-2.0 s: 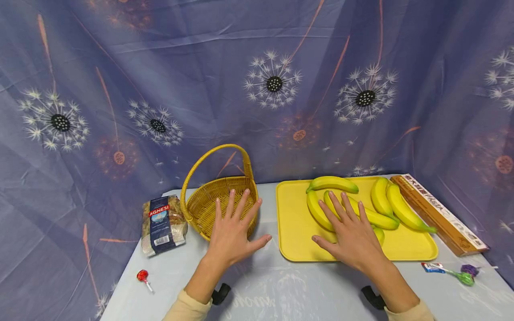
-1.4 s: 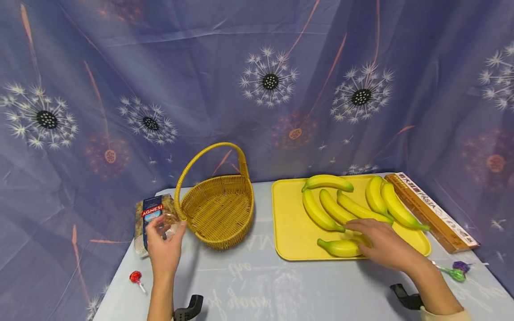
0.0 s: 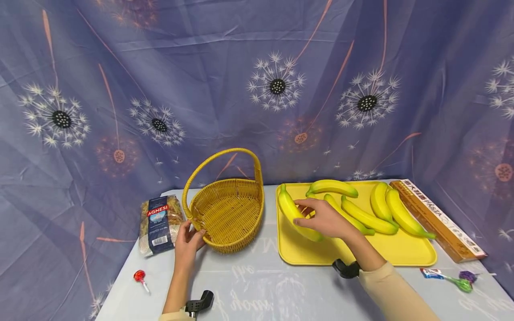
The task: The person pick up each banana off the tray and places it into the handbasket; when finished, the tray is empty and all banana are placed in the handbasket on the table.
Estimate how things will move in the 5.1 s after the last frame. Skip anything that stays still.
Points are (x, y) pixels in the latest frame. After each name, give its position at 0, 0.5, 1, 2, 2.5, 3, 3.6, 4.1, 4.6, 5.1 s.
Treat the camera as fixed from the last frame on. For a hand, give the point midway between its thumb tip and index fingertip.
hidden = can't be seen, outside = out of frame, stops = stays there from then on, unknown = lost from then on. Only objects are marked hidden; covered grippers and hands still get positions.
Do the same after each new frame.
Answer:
yellow banana: (295, 217) (255, 204) (237, 209) (218, 209) (215, 207) (219, 200) stops
right hand: (293, 214) (248, 191) (228, 191) (224, 200) (213, 208) (211, 204) (213, 198) (249, 192) (306, 203) (317, 217)

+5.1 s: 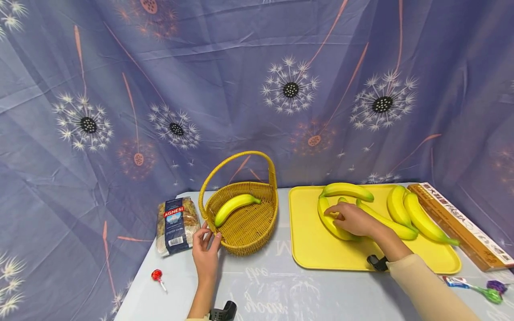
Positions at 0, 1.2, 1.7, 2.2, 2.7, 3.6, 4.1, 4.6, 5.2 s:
yellow banana: (333, 224) (331, 224) (324, 224) (322, 221) (303, 210) (243, 200) (238, 211) (237, 218) (236, 213)
right hand: (331, 220) (335, 222) (326, 219) (323, 217) (304, 211) (245, 202) (238, 208) stops

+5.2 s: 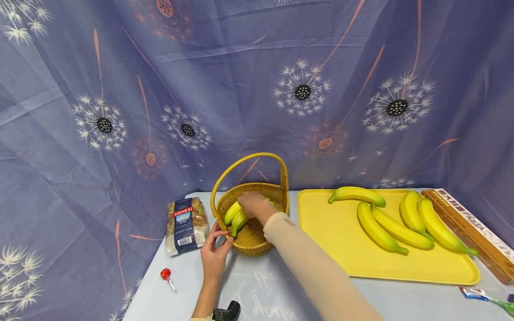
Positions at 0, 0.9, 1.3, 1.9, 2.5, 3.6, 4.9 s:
yellow banana: (357, 193) (357, 193) (357, 193) (357, 193) (355, 195) (300, 193) (252, 223)
right hand: (244, 211) (274, 198) (319, 190) (357, 188) (360, 193) (304, 193) (254, 216)

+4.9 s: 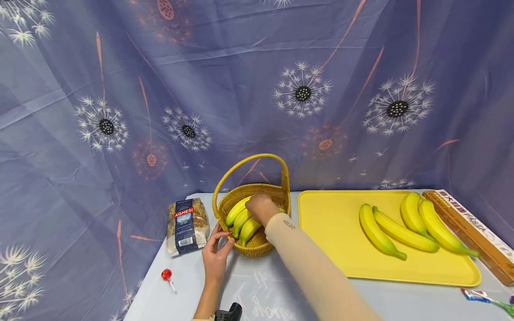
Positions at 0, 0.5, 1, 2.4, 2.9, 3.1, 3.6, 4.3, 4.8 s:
yellow banana: (253, 224) (253, 224) (255, 234) stops
yellow banana: (376, 235) (376, 235) (376, 235) (374, 236) (333, 220) (316, 217) (271, 208) (253, 227) (260, 239)
right hand: (255, 216) (260, 220) (252, 217) (373, 227) (339, 223) (321, 219) (281, 205) (265, 222) (269, 231)

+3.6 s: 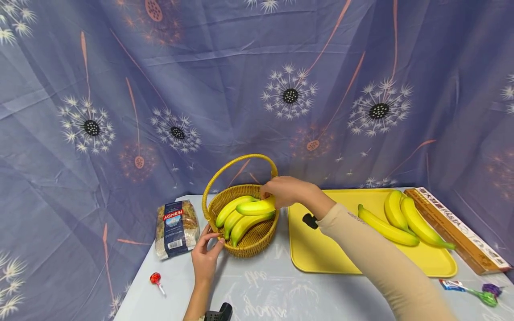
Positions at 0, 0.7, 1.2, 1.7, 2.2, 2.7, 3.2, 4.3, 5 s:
yellow banana: (260, 207) (242, 226) (248, 239) (249, 240) (258, 238) stops
yellow banana: (386, 230) (386, 230) (386, 230) (386, 230) (386, 230) (386, 230) (382, 230) (331, 219) (268, 207)
right hand: (270, 205) (255, 222) (259, 231) (256, 233) (268, 217) (327, 210) (370, 223) (321, 215) (256, 198)

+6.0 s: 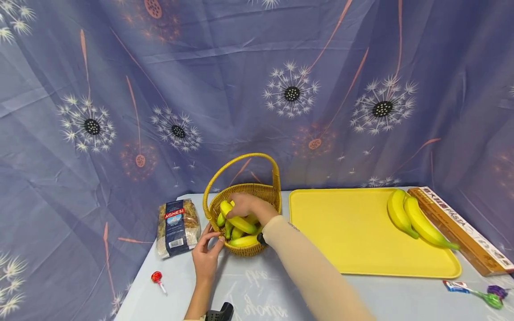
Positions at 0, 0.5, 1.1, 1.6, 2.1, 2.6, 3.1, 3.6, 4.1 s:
yellow banana: (236, 221) (229, 228) stops
yellow banana: (398, 213) (398, 213) (398, 213) (398, 213) (398, 213) (399, 215) (387, 212) (354, 208) (310, 202)
right hand: (225, 211) (219, 219) (222, 223) (249, 215) (322, 196) (386, 195) (389, 206) (355, 204) (311, 203)

